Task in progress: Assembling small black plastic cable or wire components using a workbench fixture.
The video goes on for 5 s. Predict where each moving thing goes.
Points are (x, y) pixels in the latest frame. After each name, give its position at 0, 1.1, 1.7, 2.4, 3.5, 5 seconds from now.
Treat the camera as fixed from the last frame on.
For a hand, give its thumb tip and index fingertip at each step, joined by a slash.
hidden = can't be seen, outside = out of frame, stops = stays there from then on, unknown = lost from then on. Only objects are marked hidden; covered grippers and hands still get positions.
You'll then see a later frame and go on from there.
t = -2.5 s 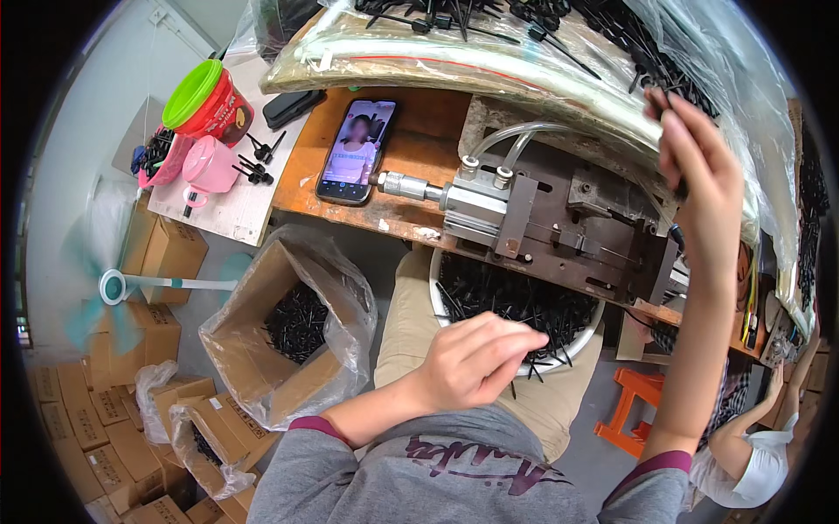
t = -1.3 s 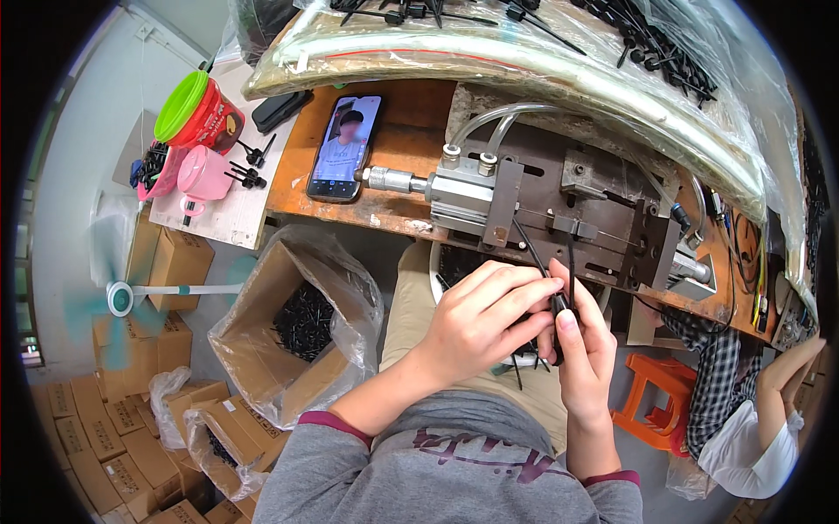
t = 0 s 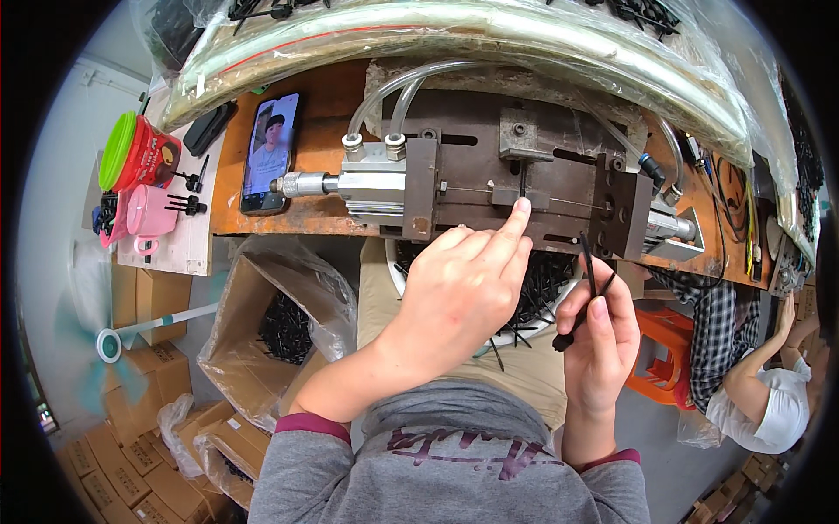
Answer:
black plastic stem with knob: (522, 186) (520, 214) hidden hidden hidden hidden
black plastic stem with knob: (582, 314) (574, 309) (514, 352) (464, 275) (449, 397) (443, 422)
black plastic stem with knob: (589, 269) (594, 258) (593, 251) (551, 267) (538, 312) (535, 331)
left hand: (504, 267)/(516, 245) (526, 356)/(548, 327) (505, 371)/(522, 346) (470, 322)/(457, 285) (499, 371)/(514, 349) (499, 388)/(509, 367)
right hand: (599, 299)/(588, 254) (599, 293)/(588, 251) (597, 280)/(570, 255) (540, 287)/(528, 279) (575, 266)/(555, 271) (573, 289)/(547, 295)

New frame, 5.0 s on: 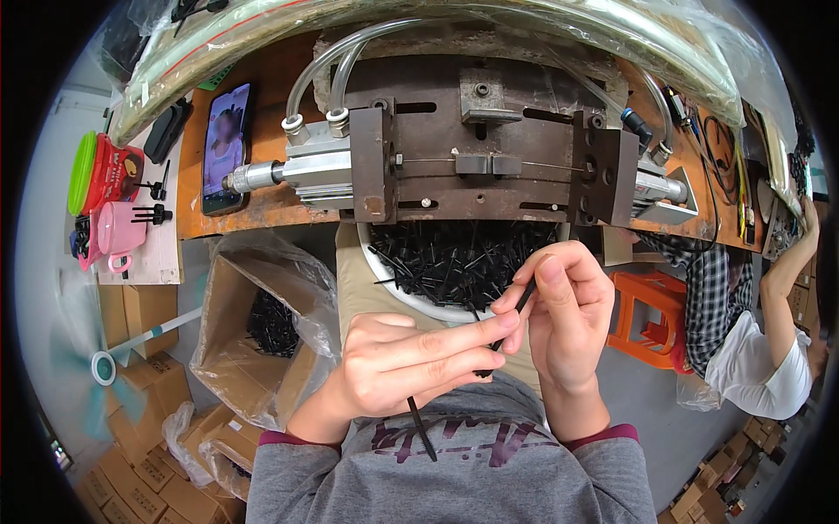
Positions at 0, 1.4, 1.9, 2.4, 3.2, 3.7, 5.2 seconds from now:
black plastic stem with knob: (418, 422) (425, 421) (488, 165) (487, 149) (486, 195) hidden hidden
black plastic stem with knob: (515, 312) (520, 299) (514, 306) (527, 284) (546, 279) (534, 310) (463, 316)
left hand: (481, 375)/(489, 353) (478, 362)/(493, 345) (475, 257)/(480, 233) (482, 242)/(483, 223) (496, 323)/(520, 279) (503, 365)/(512, 339) (480, 327)/(482, 309)
right hand: (555, 264)/(526, 271) (535, 279)/(520, 275) (532, 275)/(519, 260) (540, 279)/(529, 266) (575, 266)/(575, 252) (586, 253)/(564, 252) (582, 266)/(560, 262)

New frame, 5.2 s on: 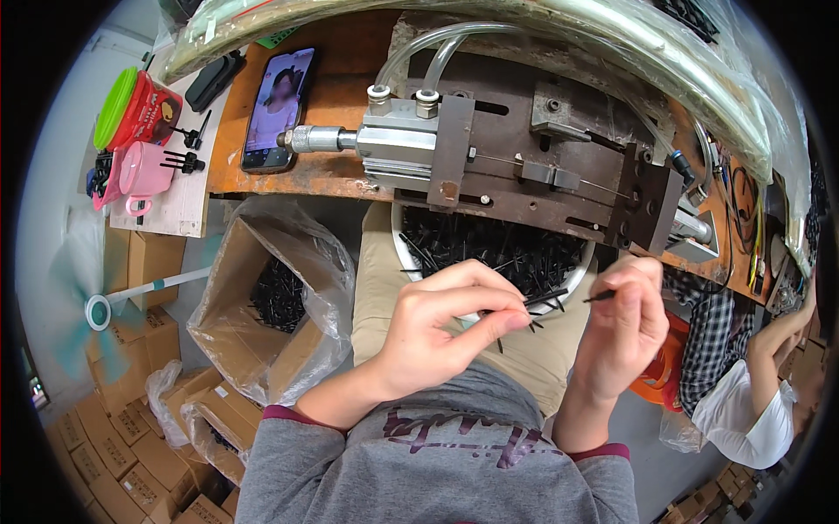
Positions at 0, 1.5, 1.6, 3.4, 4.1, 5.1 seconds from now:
black plastic stem with knob: (505, 314) (549, 315) (549, 315) (552, 167) (555, 162) hidden
left hand: (519, 327)/(524, 310) (509, 371)/(522, 347) (508, 370)/(521, 347) (533, 253)/(537, 233) (539, 243)/(538, 223) (488, 298)/(498, 265)
right hand: (621, 285)/(601, 279) (598, 262)/(573, 265) (597, 262)/(572, 264) (574, 288)/(564, 280) (496, 326)/(524, 296) (527, 314)/(545, 267)

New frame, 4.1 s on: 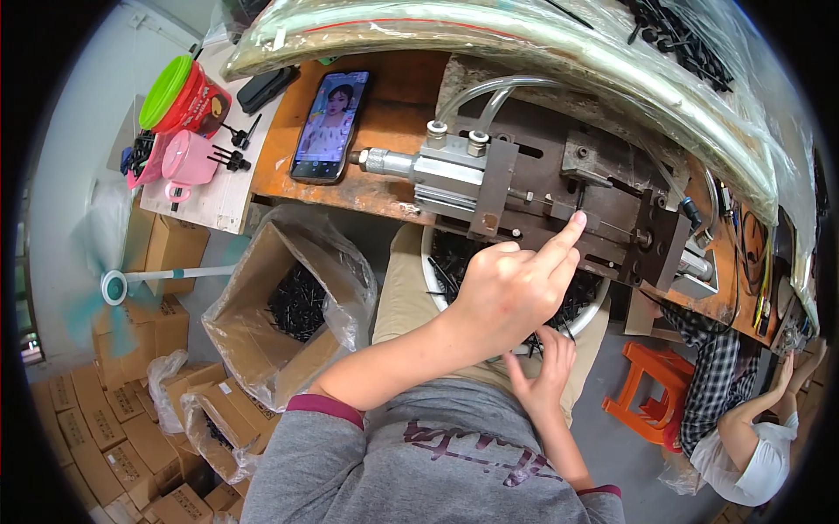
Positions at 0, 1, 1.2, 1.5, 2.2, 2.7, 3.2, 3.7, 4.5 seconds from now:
white plastic colander basket: (514, 286) (514, 286) (514, 286) (514, 286) (514, 286) (514, 286) (514, 286) (511, 276) (315, 257)
heap of black plastic parts: (461, 262) (461, 262) (461, 262) (461, 262) (461, 262) (461, 262) (461, 262) (494, 291) (300, 264)
left hand: (559, 274)/(560, 256) (506, 325)/(518, 294) (504, 349)/(519, 318) (494, 342)/(510, 315) (415, 258)/(398, 239) (427, 253)/(423, 239) (429, 242)/(428, 226) (435, 224)/(435, 215) (267, 283)/(268, 273)
right hand: (511, 352)/(540, 325) (540, 344)/(561, 300) (546, 334)/(561, 294) (552, 308)/(570, 279) (589, 301)/(607, 290) (596, 295)/(600, 293) (586, 302)/(593, 311) (597, 282)/(604, 275) (425, 208)/(440, 201)

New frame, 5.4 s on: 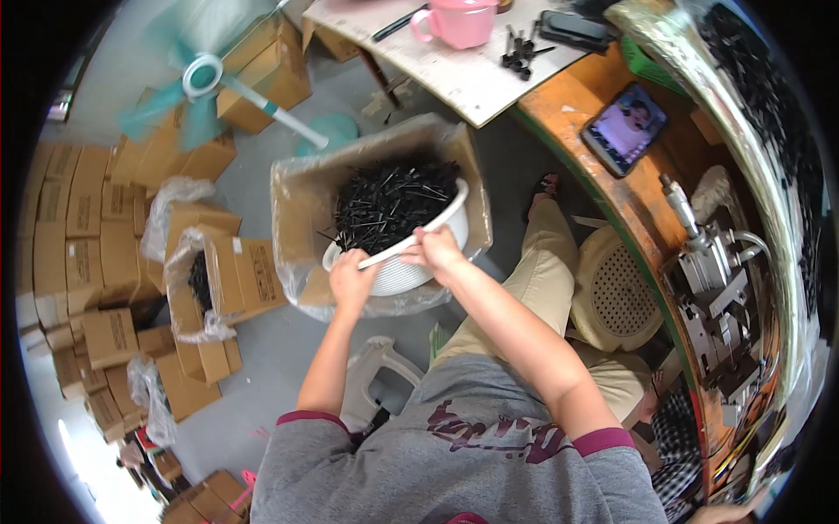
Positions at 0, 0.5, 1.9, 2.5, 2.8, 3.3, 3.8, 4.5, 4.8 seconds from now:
white plastic colander basket: (396, 236) (363, 227) (638, 342) (636, 336) (631, 339) (629, 338) (629, 337) (624, 338) (621, 337)
left hand: (381, 265)/(368, 261) (388, 170)/(344, 160) (586, 336)/(592, 333) (568, 366)/(579, 353) (581, 379)/(587, 373) (578, 380)/(580, 378) (585, 374)/(587, 372) (580, 378)/(581, 374) (576, 376)/(578, 373)
right hand: (413, 227)/(416, 227) (522, 276)/(517, 276) (602, 378)/(608, 376) (590, 378)/(601, 362) (789, 338)/(789, 337) (792, 202)/(812, 214) (791, 215)/(798, 196) (793, 242)/(801, 216) (797, 238)/(802, 218)

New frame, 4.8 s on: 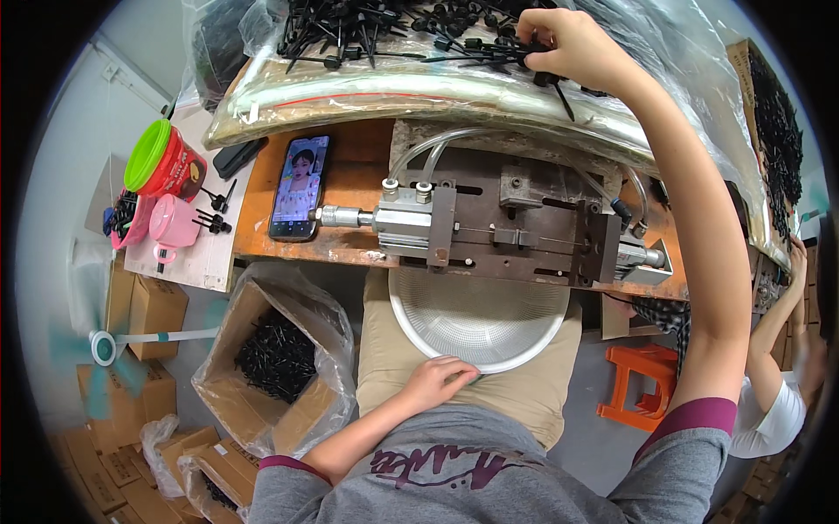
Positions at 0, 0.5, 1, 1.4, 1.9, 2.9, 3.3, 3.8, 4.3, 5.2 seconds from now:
pair of black plastic stems: hidden hidden (592, 32) (621, 20) (487, 340) (459, 314) (442, 294) (444, 314) (430, 313) (428, 298)
black plastic stem with knob: hidden hidden hidden hidden (544, 307) (529, 314) (495, 342) (496, 363) (495, 385) (484, 368)
left hand: (472, 376)/(474, 372) (478, 381)/(479, 373) (477, 383)/(484, 367) (476, 379)/(482, 367) (493, 368)/(488, 290) (477, 328)/(489, 305) (464, 313)/(481, 305) (475, 319)/(486, 319) (460, 316)/(472, 321) (454, 301)/(468, 311)
right hand: (532, 56)/(522, 32) (577, 31)/(574, 13) (595, 16)/(596, 10) (635, 1)/(631, 2) (526, 324)/(526, 308) (562, 320)/(556, 293) (507, 391)/(509, 364) (497, 419)/(506, 389) (493, 432)/(500, 405) (485, 418)/(493, 389)

